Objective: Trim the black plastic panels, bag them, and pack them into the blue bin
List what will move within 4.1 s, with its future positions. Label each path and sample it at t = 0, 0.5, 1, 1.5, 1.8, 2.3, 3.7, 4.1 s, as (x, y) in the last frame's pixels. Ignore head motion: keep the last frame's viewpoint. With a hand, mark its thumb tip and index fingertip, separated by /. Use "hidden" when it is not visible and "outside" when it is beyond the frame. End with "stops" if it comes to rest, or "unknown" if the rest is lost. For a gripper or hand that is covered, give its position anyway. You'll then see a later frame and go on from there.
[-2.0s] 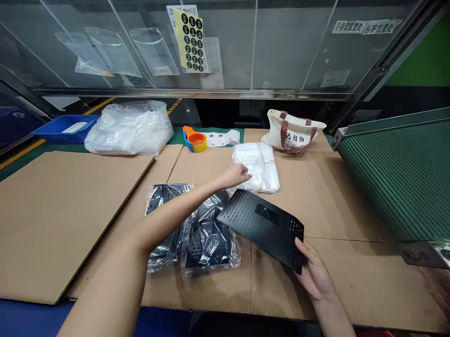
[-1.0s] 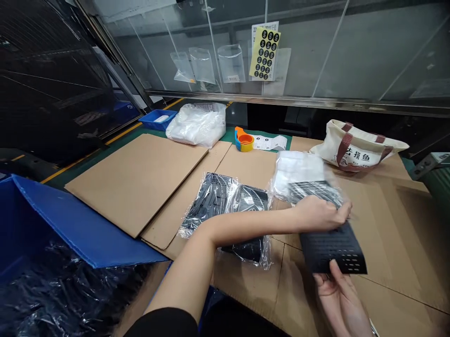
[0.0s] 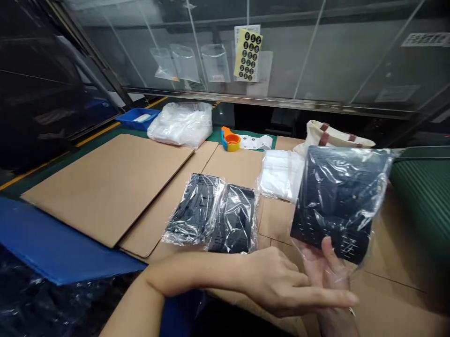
black plastic panel: (329, 205) (339, 201) (300, 209) (293, 215) (287, 217) (270, 209) (194, 204) (192, 203)
clear plastic bag: (330, 207) (339, 207) (301, 211) (293, 217) (287, 218) (272, 209) (193, 206) (192, 205)
left hand: (310, 285)/(341, 281) (291, 251)/(285, 249) (272, 224)/(277, 207) (256, 211)/(258, 202) (251, 207)/(251, 183) (255, 219)/(245, 189) (213, 203)/(201, 185) (207, 204)/(197, 188)

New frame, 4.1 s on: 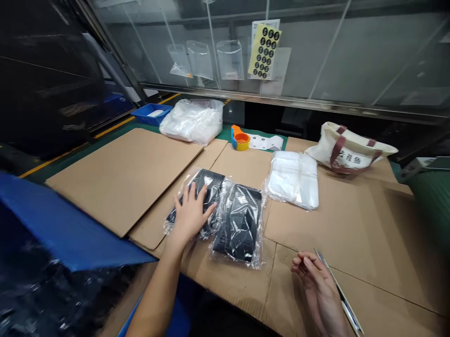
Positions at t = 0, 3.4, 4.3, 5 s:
black plastic panel: hidden (326, 273) (335, 256) (322, 279)
left hand: (213, 203)/(204, 186) (283, 221)/(282, 239) (286, 217)/(289, 221) (275, 206)/(275, 216)
right hand: (306, 259)/(301, 257) (400, 278)/(369, 267) (408, 272)/(383, 258) (388, 278)/(370, 267)

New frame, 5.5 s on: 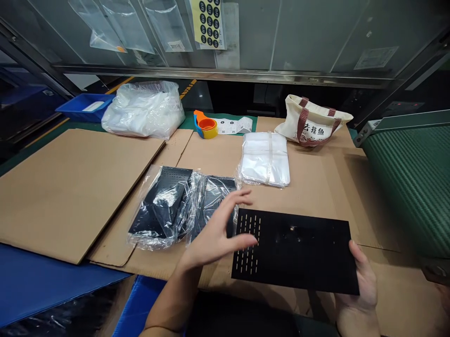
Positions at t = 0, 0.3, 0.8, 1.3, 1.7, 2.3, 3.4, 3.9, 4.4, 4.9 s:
black plastic panel: (295, 251) (296, 256) (301, 259) (298, 251) (300, 242) (300, 239) (281, 236) (291, 226) (288, 223) (294, 225)
left hand: (257, 233)/(254, 207) (254, 215)/(248, 229) (228, 193)/(242, 214) (235, 201)/(237, 186) (247, 209)/(258, 209) (243, 202)/(251, 205) (236, 204)/(237, 195) (244, 220)/(235, 198) (244, 220)/(234, 196) (245, 227)/(234, 202)
right hand: (347, 240)/(336, 231) (349, 243)/(338, 235) (353, 247)/(342, 236) (354, 244)/(342, 235) (358, 238)/(337, 229) (369, 241)/(345, 232) (333, 245)/(319, 233) (317, 249)/(383, 238) unknown

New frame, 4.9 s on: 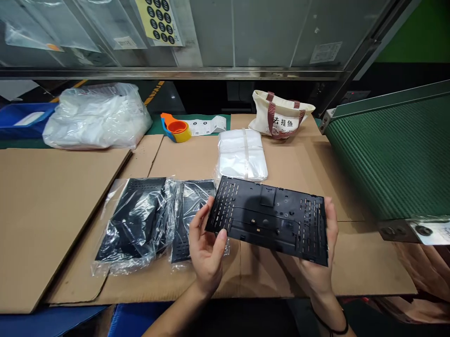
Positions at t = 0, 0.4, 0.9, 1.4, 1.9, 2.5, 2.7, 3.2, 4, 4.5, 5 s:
black plastic panel: (269, 218) (271, 219) (273, 219) (258, 220) (245, 220) (290, 202) (300, 203) (309, 208) (299, 205) (293, 202) (280, 193)
left hand: (223, 229)/(207, 207) (225, 234)/(207, 211) (231, 239)/(210, 209) (220, 243)/(195, 211) (206, 241)/(189, 209) (225, 203)/(229, 185) (234, 169)/(240, 163) (230, 174)/(232, 180) (233, 171)/(234, 173) (242, 168)/(243, 168) (243, 165)/(239, 168)
right hand: (285, 236)/(332, 205) (290, 232)/(329, 202) (293, 230)/(322, 201) (291, 234)/(308, 203) (280, 237)/(290, 207) (312, 222)/(304, 211) (318, 221)/(312, 210) (326, 227)/(320, 215) (312, 225)/(309, 213) (298, 226)/(300, 210) (282, 219)/(282, 216)

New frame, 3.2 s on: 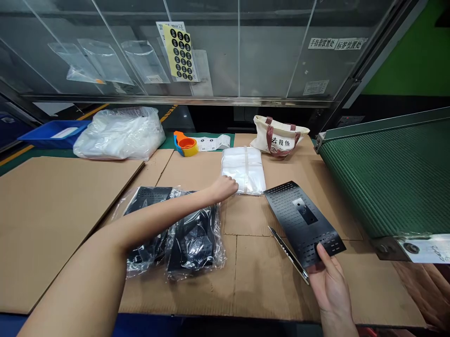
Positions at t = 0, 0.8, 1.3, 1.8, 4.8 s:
black plastic panel: (304, 223) (293, 219) (286, 216) (274, 206) (215, 221)
clear plastic bag: (243, 170) (242, 170) (241, 171) (240, 171) (219, 224)
left hand: (231, 187)/(232, 192) (234, 184)/(234, 186) (243, 181)/(243, 182) (243, 179)/(239, 182) (224, 319)/(239, 294)
right hand: (319, 242)/(316, 231) (305, 238)/(305, 228) (291, 238)/(295, 224) (276, 231)/(278, 229) (227, 254)/(216, 233)

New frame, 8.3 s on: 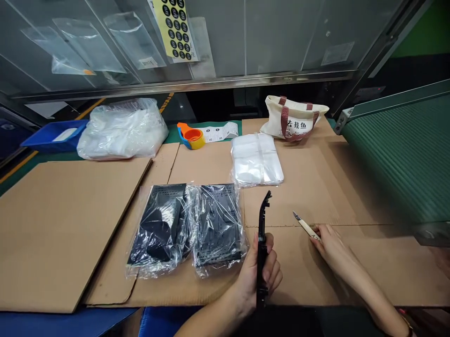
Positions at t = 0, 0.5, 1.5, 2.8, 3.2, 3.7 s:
black plastic panel: (262, 246) (262, 245) (257, 248) (278, 237) (298, 244) (304, 237)
utility knife: (308, 228) (320, 230) (284, 224) hidden hidden hidden
left hand: (255, 235)/(265, 254) (256, 234)/(265, 254) (252, 236)/(262, 257) (262, 261)/(265, 252) (238, 237)/(256, 244) (240, 225)/(259, 224)
right hand: (312, 236)/(313, 237) (326, 238)/(307, 216) (312, 236)/(287, 210) (343, 231)/(311, 228) (354, 231)/(322, 218) (380, 232)/(326, 215)

